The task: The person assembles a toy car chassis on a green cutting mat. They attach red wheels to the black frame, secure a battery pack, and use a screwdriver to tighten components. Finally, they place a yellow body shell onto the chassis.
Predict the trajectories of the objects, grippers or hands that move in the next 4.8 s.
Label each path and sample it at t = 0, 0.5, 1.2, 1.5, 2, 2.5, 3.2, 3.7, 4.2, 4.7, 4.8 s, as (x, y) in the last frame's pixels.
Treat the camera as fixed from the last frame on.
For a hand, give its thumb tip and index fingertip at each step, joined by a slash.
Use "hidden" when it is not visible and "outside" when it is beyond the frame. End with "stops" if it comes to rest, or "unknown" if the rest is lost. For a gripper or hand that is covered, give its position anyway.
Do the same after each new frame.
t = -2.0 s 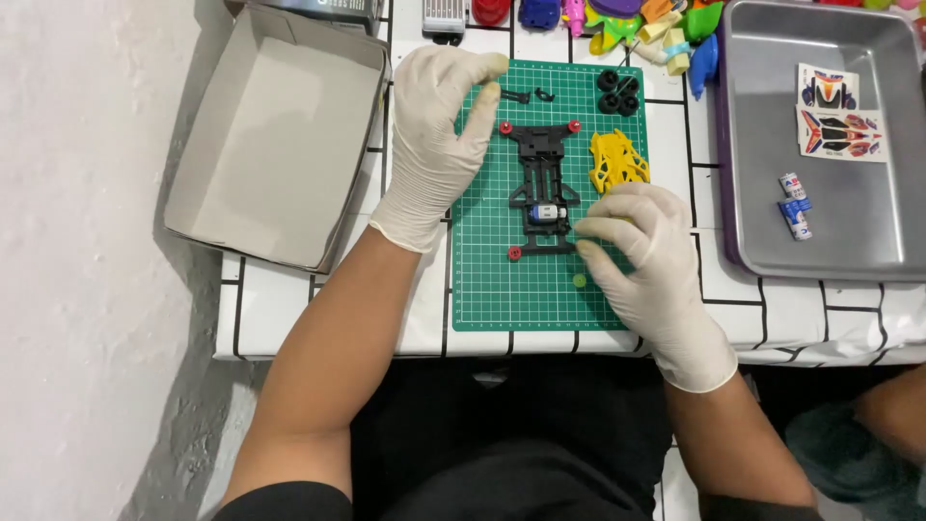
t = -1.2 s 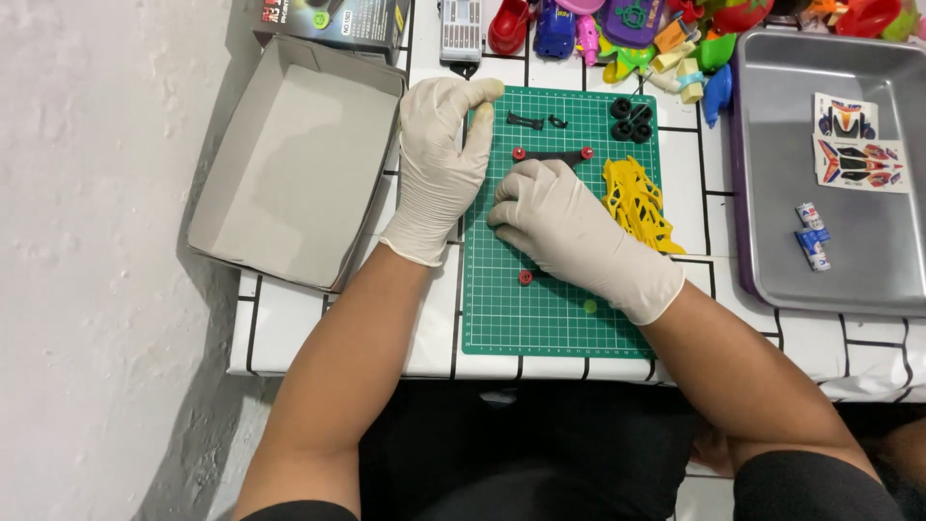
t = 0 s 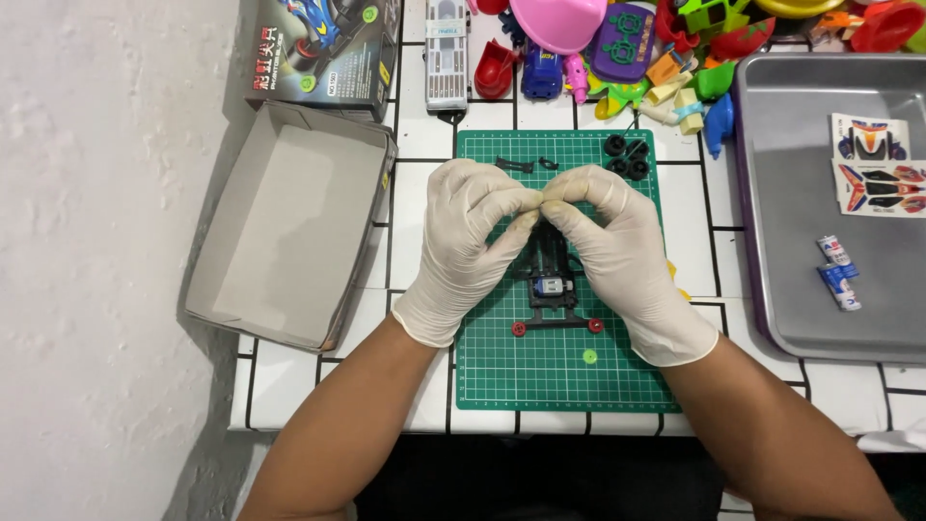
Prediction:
black toy car chassis with red rollers: (550, 266) (550, 266) (550, 266) (550, 266) (548, 269) (549, 253) (546, 237) (531, 240) stops
left hand: (539, 202)/(542, 195) (542, 202)/(543, 199) (527, 190)/(537, 182) (545, 236)/(548, 213) (538, 263)/(544, 240) (543, 244)/(554, 219) (525, 245)/(543, 224) (492, 295)/(510, 202) (504, 308)/(514, 211) stops
right hand: (542, 203)/(545, 204) (537, 211)/(541, 209) (550, 202)/(555, 203) (561, 202)/(570, 199) (566, 208)/(571, 205) (584, 187)/(589, 185) (507, 305)/(509, 314) (503, 305)/(505, 308) stops

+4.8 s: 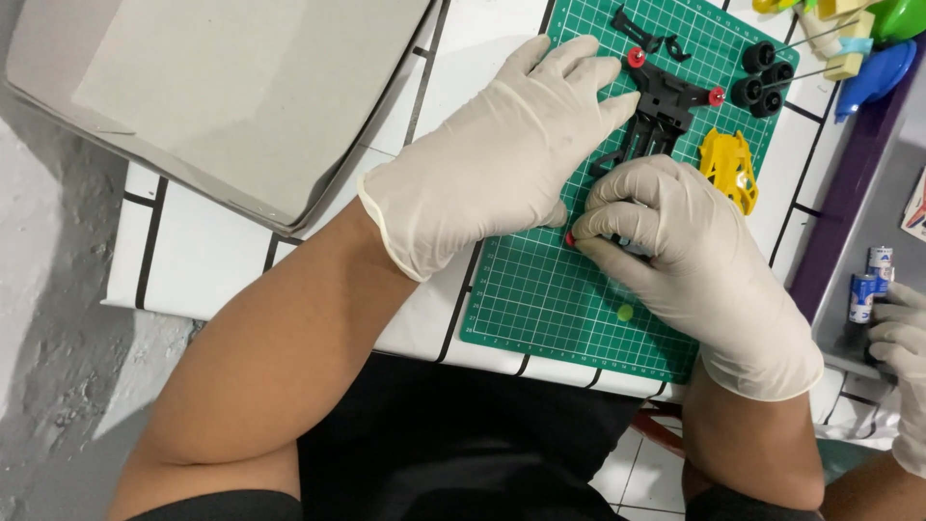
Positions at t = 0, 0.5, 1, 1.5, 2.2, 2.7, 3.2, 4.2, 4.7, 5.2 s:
black toy car chassis with red rollers: (641, 155) (649, 155) (653, 155) (657, 154) (664, 159) (653, 176) (636, 179) stops
left hand: (545, 224)/(624, 101) (544, 217)/(623, 101) (548, 223)/(623, 103) (552, 227)/(619, 107) (548, 223)/(615, 111) (558, 233)/(632, 101) (613, 91)/(640, 40) (610, 100)/(653, 53) (631, 171)/(646, 164) (631, 172)/(659, 156)
right hand: (577, 233)/(583, 239) (571, 235)/(581, 236) (576, 239)/(584, 233) (574, 230)/(587, 239) (573, 232)/(581, 232) (607, 269)/(640, 184) (612, 273)/(625, 197) (753, 275)/(787, 262) (742, 278)/(760, 268) (732, 272)/(746, 261)

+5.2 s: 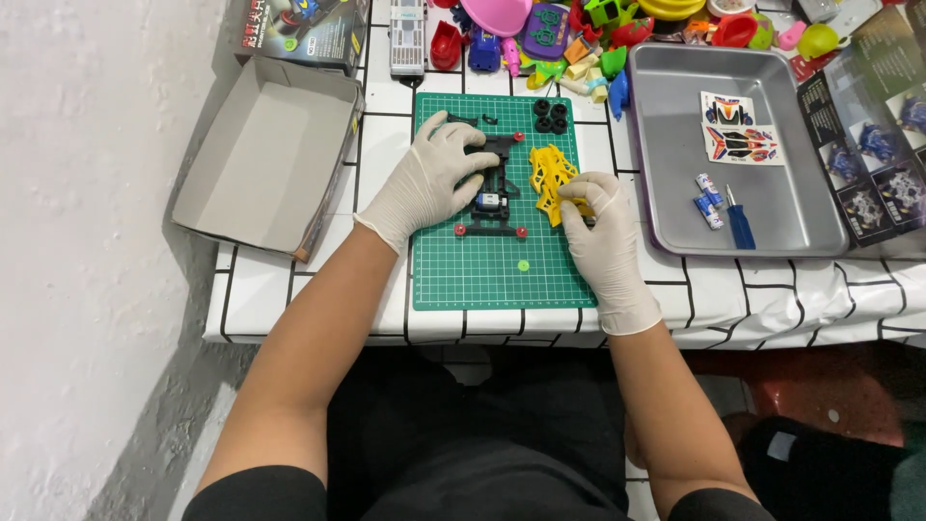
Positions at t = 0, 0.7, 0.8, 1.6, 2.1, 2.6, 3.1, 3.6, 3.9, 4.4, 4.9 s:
left hand: (483, 178)/(493, 164) (482, 175)/(497, 147) (474, 158)/(488, 125) (475, 157)/(478, 109) (496, 191)/(498, 124) (495, 191)/(493, 133) (486, 168)/(486, 119) (465, 150)/(466, 115) (462, 150)/(465, 117) (477, 164)/(470, 109) (476, 165)/(469, 109)
right hand: (563, 206)/(559, 194) (568, 202)/(561, 191) (570, 200)/(567, 187) (553, 209)/(565, 171) (545, 206)/(556, 182) (547, 203)/(558, 182) (575, 198)/(575, 186) (539, 228)/(546, 183) stops

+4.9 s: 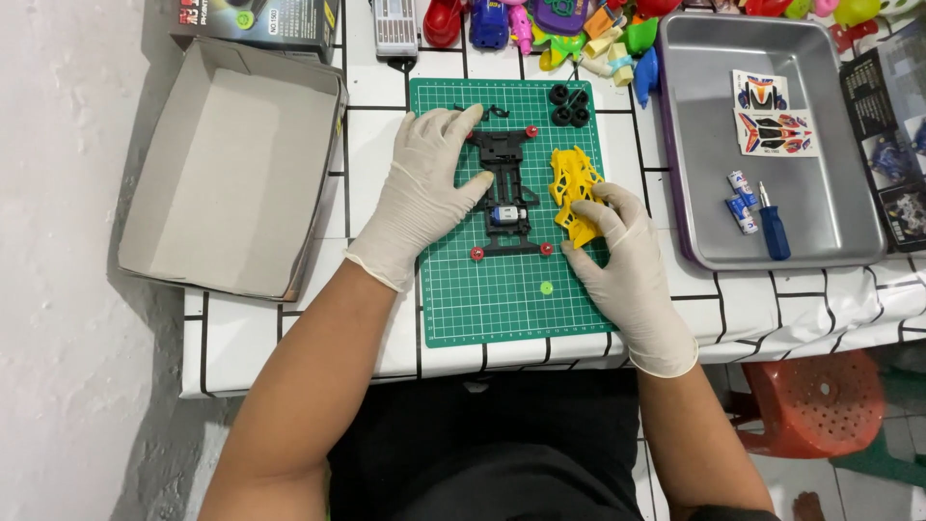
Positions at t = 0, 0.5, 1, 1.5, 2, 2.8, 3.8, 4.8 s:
black toy car chassis with red rollers: (505, 192) (505, 192) (505, 192) (505, 192) (505, 192) (510, 195) (478, 199) (480, 214)
black wheel with metal axle: (561, 116) (561, 116) (561, 116) (521, 168) (515, 156) (546, 166) (550, 149) (588, 111)
black wheel: (580, 117) (580, 117) (578, 120) (501, 172) (498, 157) hidden hidden (596, 112)
left hand: (488, 175)/(478, 107) (481, 135)/(486, 118) (494, 143)/(499, 124) (534, 179)/(530, 141) (533, 164)/(527, 123) (505, 169)/(532, 148) (462, 167)/(473, 158) (457, 218)/(447, 201)
right hand: (566, 244)/(574, 206) (606, 137)/(615, 96) (587, 99)/(579, 93) (546, 137)/(548, 134) (528, 168)/(526, 140) (553, 174)/(559, 159) (559, 158)/(564, 143) (606, 132)/(621, 120)

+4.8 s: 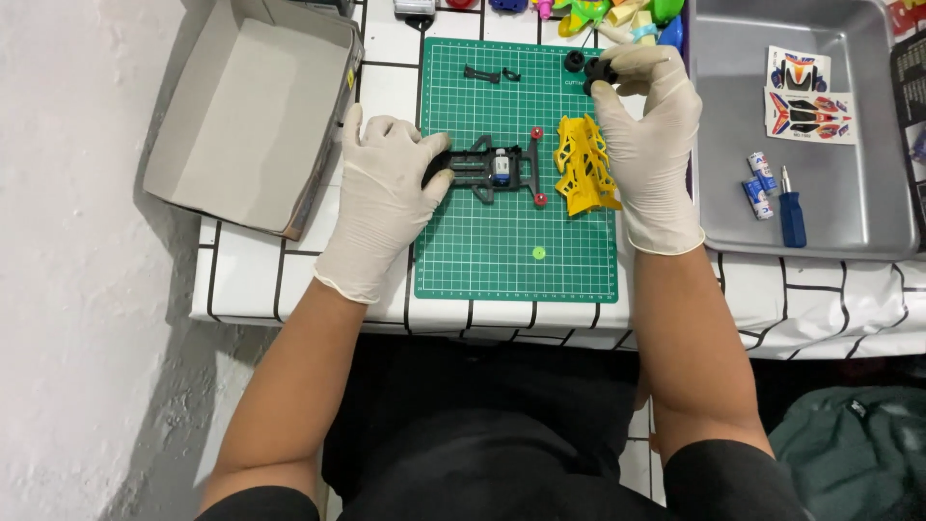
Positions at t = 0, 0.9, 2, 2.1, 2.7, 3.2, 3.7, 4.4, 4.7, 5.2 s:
black toy car chassis with red rollers: (477, 168) (481, 182) (493, 182) stops
black wheel with metal axle: (595, 69) (609, 234) (608, 229) (598, 234) (561, 235) (555, 234) (542, 231) (535, 217) (533, 211) (534, 208)
small green gear: (538, 252) (538, 252) (520, 219) (496, 183) (500, 143) (503, 145) (505, 147) (506, 154) stops
left hand: (450, 166)/(443, 150) (508, 233)/(504, 211) (526, 219)/(526, 212) (500, 186)/(501, 178) (497, 143)/(496, 145) (499, 147)/(497, 147) (501, 149)/(500, 149) (499, 155)/(498, 157) stops
right hand: (602, 84)/(614, 69) (599, 245)/(625, 223) (599, 236)/(620, 219) (587, 238)/(610, 217) (555, 239)/(565, 217) (550, 235)/(559, 212) (538, 236)/(552, 219) (533, 225)/(547, 212) (530, 218)/(546, 205) (531, 214)/(545, 203)

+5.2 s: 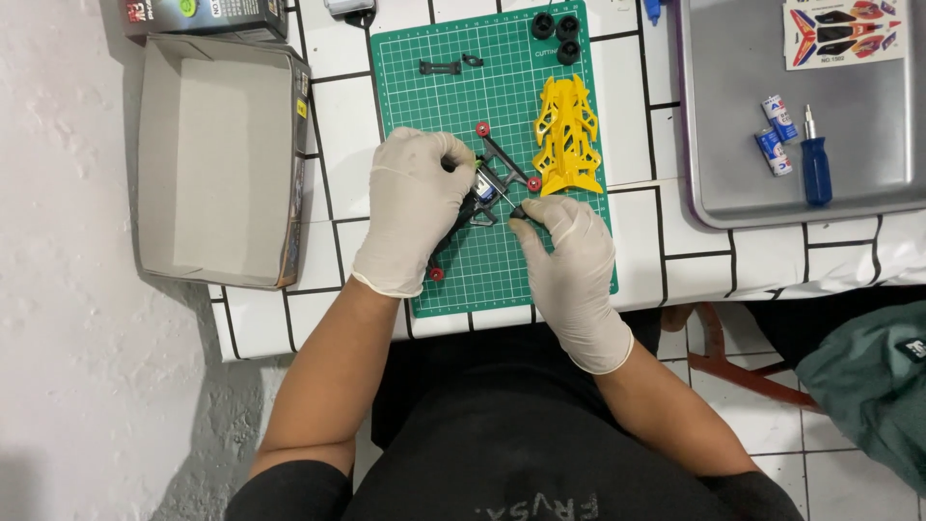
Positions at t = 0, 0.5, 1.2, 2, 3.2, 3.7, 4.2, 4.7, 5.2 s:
black toy car chassis with red rollers: (473, 198) (472, 199) (470, 201) (475, 231) (503, 268) (503, 272) (505, 275) (503, 276) (528, 261)
black wheel with metal axle: (518, 213) (520, 207) (521, 205) (535, 219) (568, 238) (567, 244) (569, 245) (565, 247) (592, 241)
small green gear: (477, 164) (476, 161) hidden hidden (485, 243) (490, 248) (489, 246) (486, 248) (501, 248)
left hand: (470, 167)/(472, 170) (465, 167)/(470, 173) (470, 167)/(473, 167) (465, 187)/(467, 167) (482, 243)/(472, 211) (489, 248)/(477, 218) (487, 247)/(480, 220) (487, 248)/(481, 219) (509, 259)/(499, 215)
right hand: (515, 221)/(526, 213) (516, 216)/(528, 207) (517, 215)/(527, 200) (525, 227)/(543, 209) (560, 252)/(579, 221) (559, 258)/(565, 223) (564, 259)/(570, 224) (560, 258)/(566, 225) (581, 245)/(594, 223)

